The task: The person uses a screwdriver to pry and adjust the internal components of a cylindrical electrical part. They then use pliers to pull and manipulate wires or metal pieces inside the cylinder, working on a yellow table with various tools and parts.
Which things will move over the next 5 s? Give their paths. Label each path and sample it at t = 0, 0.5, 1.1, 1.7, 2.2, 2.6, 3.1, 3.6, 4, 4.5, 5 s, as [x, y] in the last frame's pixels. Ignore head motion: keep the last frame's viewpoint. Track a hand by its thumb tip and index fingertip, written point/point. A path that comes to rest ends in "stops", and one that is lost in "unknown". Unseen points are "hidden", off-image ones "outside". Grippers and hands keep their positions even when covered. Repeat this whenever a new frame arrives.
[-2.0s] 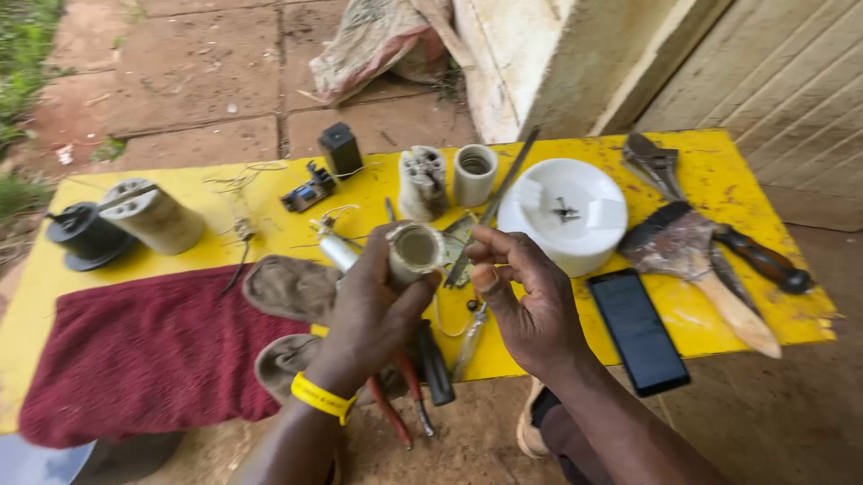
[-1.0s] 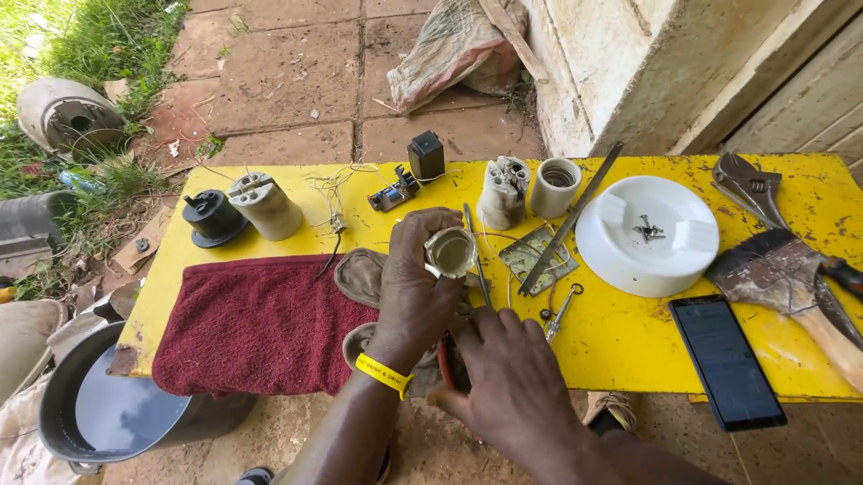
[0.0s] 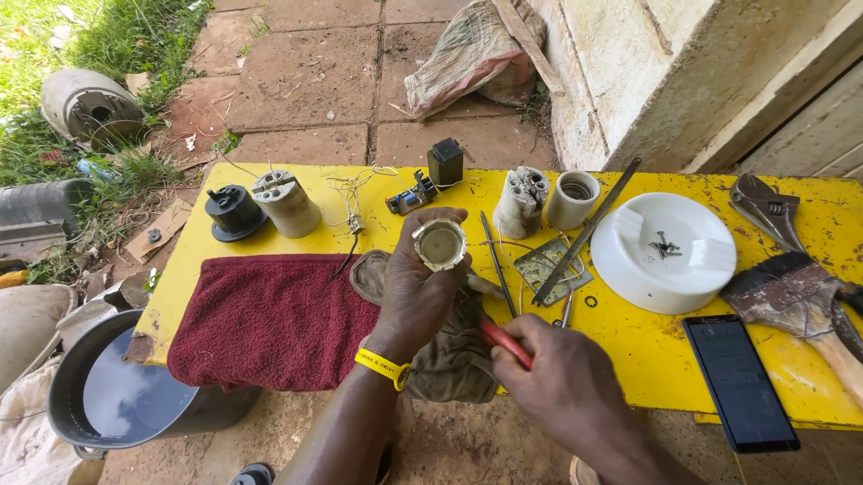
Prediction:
open-ended metal cylinder casing: [440, 244] [428, 245] [448, 257] [458, 260] [414, 246] [339, 280] [345, 295] [327, 279] [326, 266] [373, 246] [372, 240]
red-handled pliers: [499, 337] [543, 287] [523, 343] [525, 342] [468, 332] [385, 355] [384, 366] [429, 432] [455, 377] [468, 351] [463, 348]
clear plastic sleeve: hidden hidden hidden hidden hidden hidden hidden [376, 349] [411, 293] [435, 257] [436, 263]
left hand: [464, 259]/[458, 220] [443, 241]/[438, 220] [456, 250]/[458, 233] [449, 250]/[477, 248] [397, 207]/[407, 213] [356, 246]/[351, 249] [359, 254]/[346, 255] [331, 238]/[328, 240] [304, 214]/[315, 233] [348, 203]/[379, 217] [341, 189]/[370, 206]
right hand: [498, 351]/[502, 353] [555, 341]/[543, 310] [545, 373]/[497, 355] [544, 363]/[493, 372] [467, 361]/[455, 377] [383, 406]/[374, 391] [387, 414]/[378, 399] [438, 454]/[408, 463] [452, 440]/[434, 411] [457, 404]/[441, 374] [454, 399]/[445, 353]

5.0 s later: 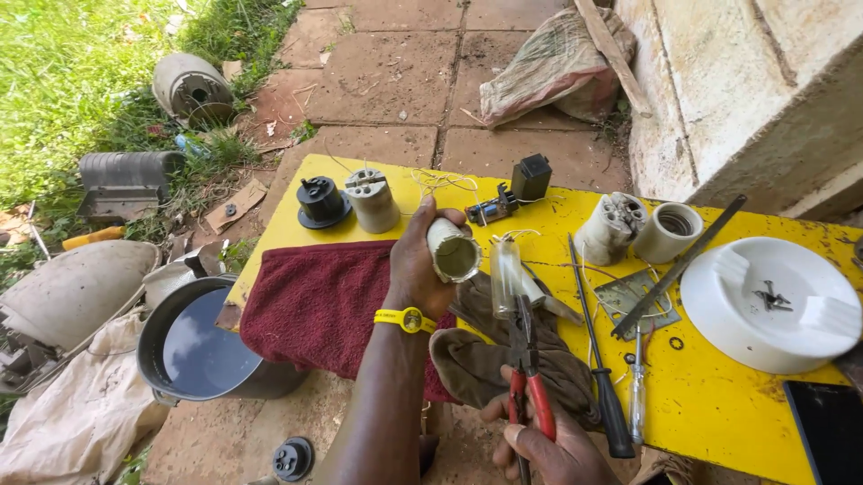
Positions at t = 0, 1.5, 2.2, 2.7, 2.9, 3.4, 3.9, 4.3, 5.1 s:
open-ended metal cylinder casing: [452, 249] [470, 253] [472, 254] [468, 252] [467, 253] [464, 255] [475, 270] [469, 263] [471, 271]
red-handled pliers: [526, 369] [566, 320] [577, 327] stops
long black-handled screwdriver: [596, 348] [596, 348] [612, 342] [619, 340] [652, 355] [616, 382] [605, 366] [599, 369] [619, 378]
clear plastic sleeve: [507, 279] [507, 317] stops
small clear-handled tester screwdriver: [638, 385] hidden [648, 379] [644, 368] [651, 375] stops
left hand: [428, 196]/[455, 216] [446, 197]/[479, 225] [452, 200]/[484, 226] [445, 199]/[473, 224] [440, 198]/[469, 223] [431, 197]/[469, 224] [465, 213]/[484, 242] [452, 208]/[473, 236] [459, 198]/[483, 236]
right hand: [511, 418]/[503, 370] [562, 379]/[584, 322] [621, 383]/[628, 364] [644, 393]/[638, 355] [686, 408]/[672, 372] [660, 439]/[633, 384] [606, 403]/[592, 357] [592, 404]/[579, 362] [618, 405]/[591, 364]

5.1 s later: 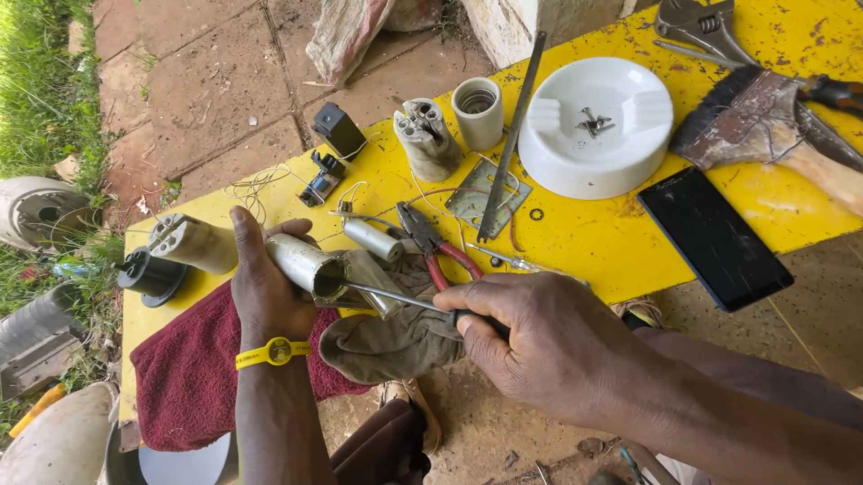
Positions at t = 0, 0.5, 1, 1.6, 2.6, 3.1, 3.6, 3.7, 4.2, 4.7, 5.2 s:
open-ended metal cylinder casing: [306, 265] [264, 217] [244, 223] [279, 245] [250, 261] [256, 265] [247, 249] [255, 247] [250, 237] [235, 248] [254, 244]
long black-handled screwdriver: [434, 307] [422, 272] [391, 293] [409, 277] [437, 297] [453, 221] [425, 259] [428, 259] [413, 264] [404, 252] [427, 259]
left hand: [233, 207]/[302, 224] [243, 227]/[226, 198] [211, 226]/[251, 197] [320, 237]/[293, 229] [305, 190]/[274, 186] [203, 252]/[244, 238] [237, 233]/[228, 231] [261, 236]/[220, 207] [297, 234]/[255, 203] [285, 240]/[240, 216] [297, 239]/[254, 211]
right hand: [470, 322]/[435, 297] [459, 311]/[444, 267] [440, 334]/[421, 287] [457, 321]/[431, 256] [482, 301]/[460, 238] [497, 280]/[493, 225] [477, 311]/[458, 250] [480, 311]/[462, 252] [475, 315]/[439, 249] [477, 321]/[461, 253] [486, 305]/[473, 259]

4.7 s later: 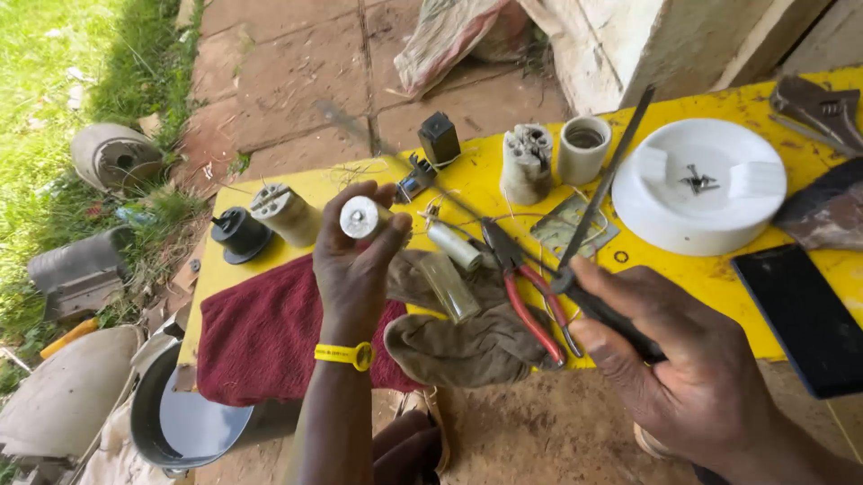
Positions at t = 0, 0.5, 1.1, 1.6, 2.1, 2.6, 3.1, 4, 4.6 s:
open-ended metal cylinder casing: [361, 218] [373, 220] [344, 238] [350, 238] [358, 243] [359, 238] [368, 240] [355, 239] [353, 239]
long black-handled screwdriver: [529, 256] [541, 268] [552, 291] [500, 305] [486, 320] [502, 324] [472, 326] [482, 308] [509, 318]
left hand: [404, 223]/[374, 192] [410, 225]/[381, 191] [301, 210]/[347, 207] [311, 206]/[356, 207] [320, 207]/[362, 205] [323, 202]/[364, 200] [334, 208]/[369, 207] [316, 205]/[347, 204] [336, 209]/[346, 207]
right hand: [585, 337]/[586, 270] [592, 325]/[589, 279] [620, 336]/[606, 294] [540, 352]/[532, 303] [528, 366]/[517, 318] [540, 373]/[520, 313] [499, 371]/[493, 324] [508, 353]/[493, 294] [550, 356]/[529, 299]

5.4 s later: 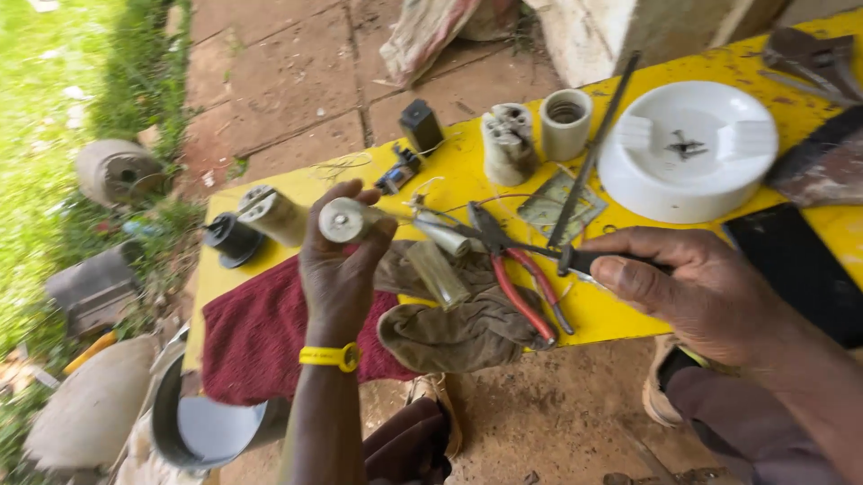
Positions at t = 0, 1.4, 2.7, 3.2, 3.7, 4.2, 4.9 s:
open-ended metal cylinder casing: [345, 221] [368, 232] [294, 254] [325, 250] [352, 246] [342, 244] [349, 250]
long black-handled screwdriver: [542, 252] [541, 258] [546, 251] [493, 280] [494, 291] [529, 273] [503, 284]
left hand: [392, 224]/[360, 190] [405, 236]/[387, 208] [260, 221]/[309, 210] [269, 215]/[325, 210] [318, 201]/[322, 211] [304, 198]/[349, 203] [323, 202]/[363, 210]
right hand: [605, 272]/[578, 257] [580, 266]/[580, 279] [617, 269]/[600, 255] [546, 317]/[527, 267] [539, 325]/[518, 289] [586, 314]/[568, 266] [542, 322]/[526, 277]

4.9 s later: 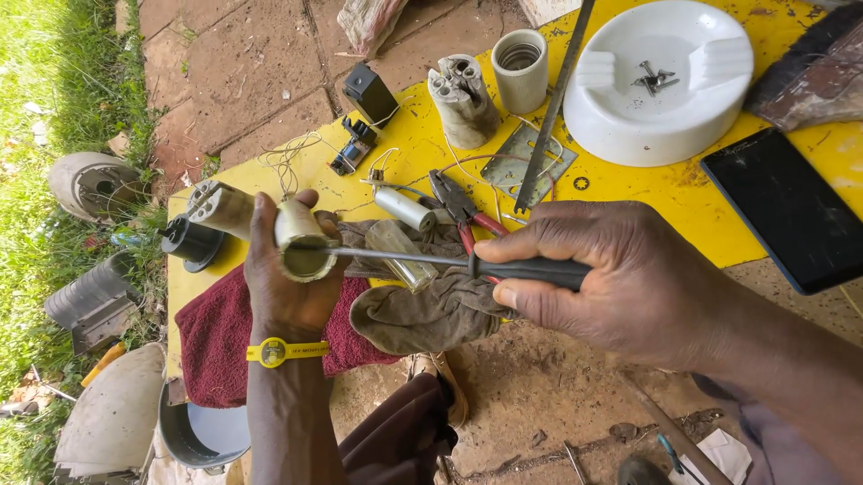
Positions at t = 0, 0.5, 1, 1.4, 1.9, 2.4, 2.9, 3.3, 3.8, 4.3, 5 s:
open-ended metal cylinder casing: [302, 241] [299, 236] [305, 241] [288, 246] [327, 250] [327, 261] [307, 251] [311, 250] [313, 256] [276, 263] [455, 273]
long black-handled screwdriver: [452, 261] [430, 277] [438, 268] [455, 271] [456, 280] [456, 279] [474, 280] [445, 302] [426, 323] [472, 303] [449, 193]
left hand: [263, 194]/[312, 196] [258, 199]/[308, 195] [268, 196]/[301, 197] [256, 200]/[287, 201] [298, 206]/[313, 206] [296, 196]/[309, 215] [258, 198]/[293, 216] [257, 190]/[297, 209] [267, 192]/[302, 215] [208, 215]/[265, 220] [398, 186]/[472, 211]
right hand: [498, 297]/[476, 251] [476, 310]/[456, 272] [484, 306]/[461, 259] [511, 314]/[481, 256] [505, 314]/[475, 253] [474, 307]/[482, 276] [506, 318]/[478, 256] [526, 362]/[469, 289] [458, 462]/[430, 317] [517, 341]/[509, 314] [445, 295]/[431, 228]

